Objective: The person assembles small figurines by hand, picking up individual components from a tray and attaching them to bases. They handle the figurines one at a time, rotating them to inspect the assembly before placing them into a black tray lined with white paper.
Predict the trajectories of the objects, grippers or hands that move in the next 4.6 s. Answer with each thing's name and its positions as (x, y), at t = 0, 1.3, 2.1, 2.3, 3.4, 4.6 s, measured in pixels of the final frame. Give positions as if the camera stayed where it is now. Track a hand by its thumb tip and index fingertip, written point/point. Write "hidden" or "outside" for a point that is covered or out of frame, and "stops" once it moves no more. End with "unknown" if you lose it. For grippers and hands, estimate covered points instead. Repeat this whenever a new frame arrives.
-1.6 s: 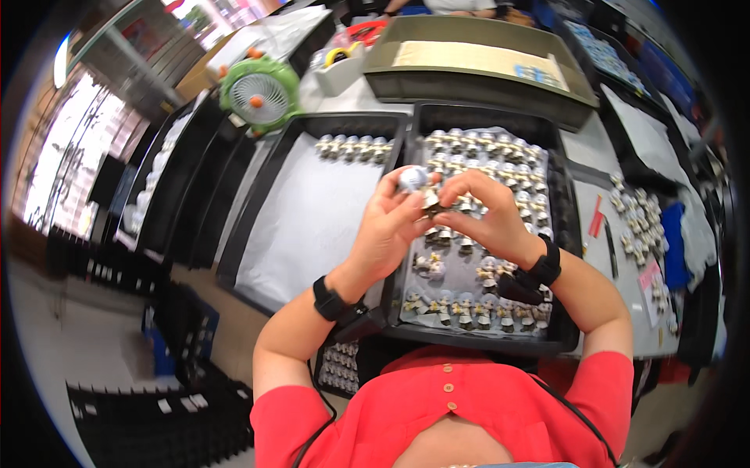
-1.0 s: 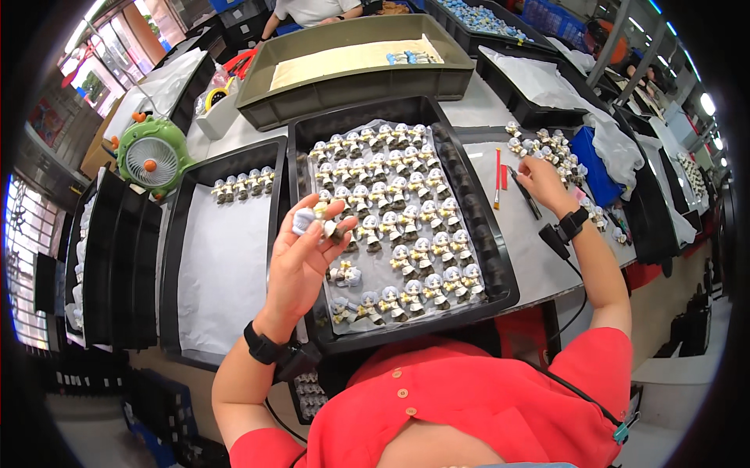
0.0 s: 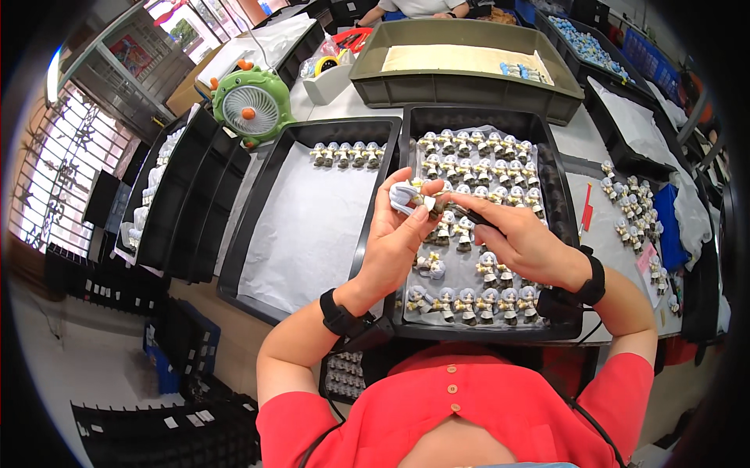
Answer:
black craft knife: (478, 220) (477, 227) (480, 228) (479, 228) (482, 228) (532, 186)
left hand: (425, 208)/(409, 169) (432, 218)/(415, 181) (431, 220)/(416, 184) unknown
right hand: (485, 234)/(457, 195) (479, 235)/(452, 202) (482, 239)/(455, 207) (480, 239)/(455, 208) (482, 241)/(455, 207) (521, 177)/(511, 185)

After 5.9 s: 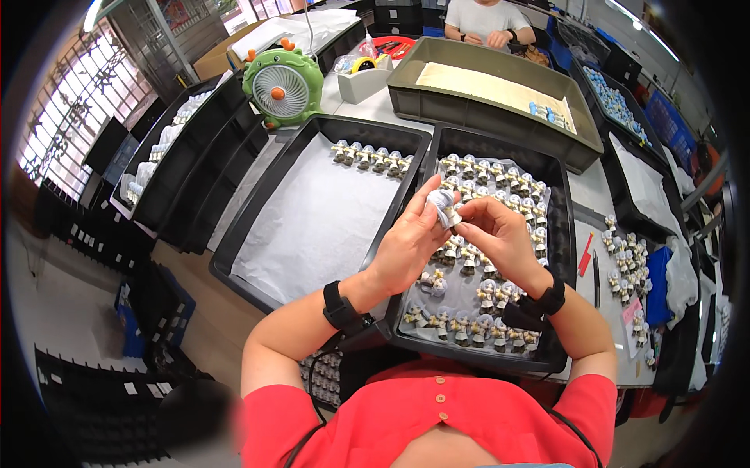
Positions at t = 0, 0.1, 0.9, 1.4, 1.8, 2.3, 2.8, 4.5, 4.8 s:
white-haired figurine: (445, 209) (448, 208) (456, 212) (440, 217) (328, 139) (329, 136) (317, 142) (325, 149) (325, 149)
left hand: (431, 202)/(438, 179) (433, 203)/(439, 179) (453, 229)/(442, 194) (442, 228)/(426, 195) (337, 149)/(324, 132) (337, 151)/(323, 117) (320, 147)/(309, 139) (336, 264)/(342, 225) (451, 247)/(464, 213)
right hand: (460, 230)/(460, 213) (463, 225)/(457, 214) (461, 223)/(453, 220) (451, 234)/(445, 227) (453, 232)/(445, 224) (455, 237)/(450, 233) (460, 231)/(455, 226) (447, 274)/(442, 260) (442, 292)/(431, 272)

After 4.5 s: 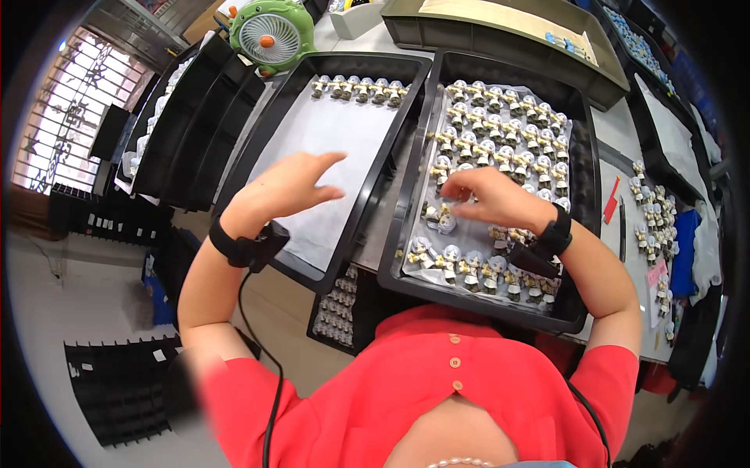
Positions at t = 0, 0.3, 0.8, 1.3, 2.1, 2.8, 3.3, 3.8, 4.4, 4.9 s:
white-haired figurine: (439, 218) (438, 211) (455, 169) (463, 154) stops
left hand: (334, 203)/(339, 160) (454, 178)/(468, 139) (447, 154)/(454, 133) (451, 163)/(450, 121) (460, 166)/(457, 124) (461, 169)/(457, 125) (463, 169)/(459, 127) (463, 169)/(459, 128) (462, 170)/(457, 126) (457, 169)/(453, 128)
right hand: (457, 210)/(451, 194) (454, 230)/(440, 208) (465, 201)/(458, 160) (467, 180)/(462, 128) (471, 161)/(464, 134) stops

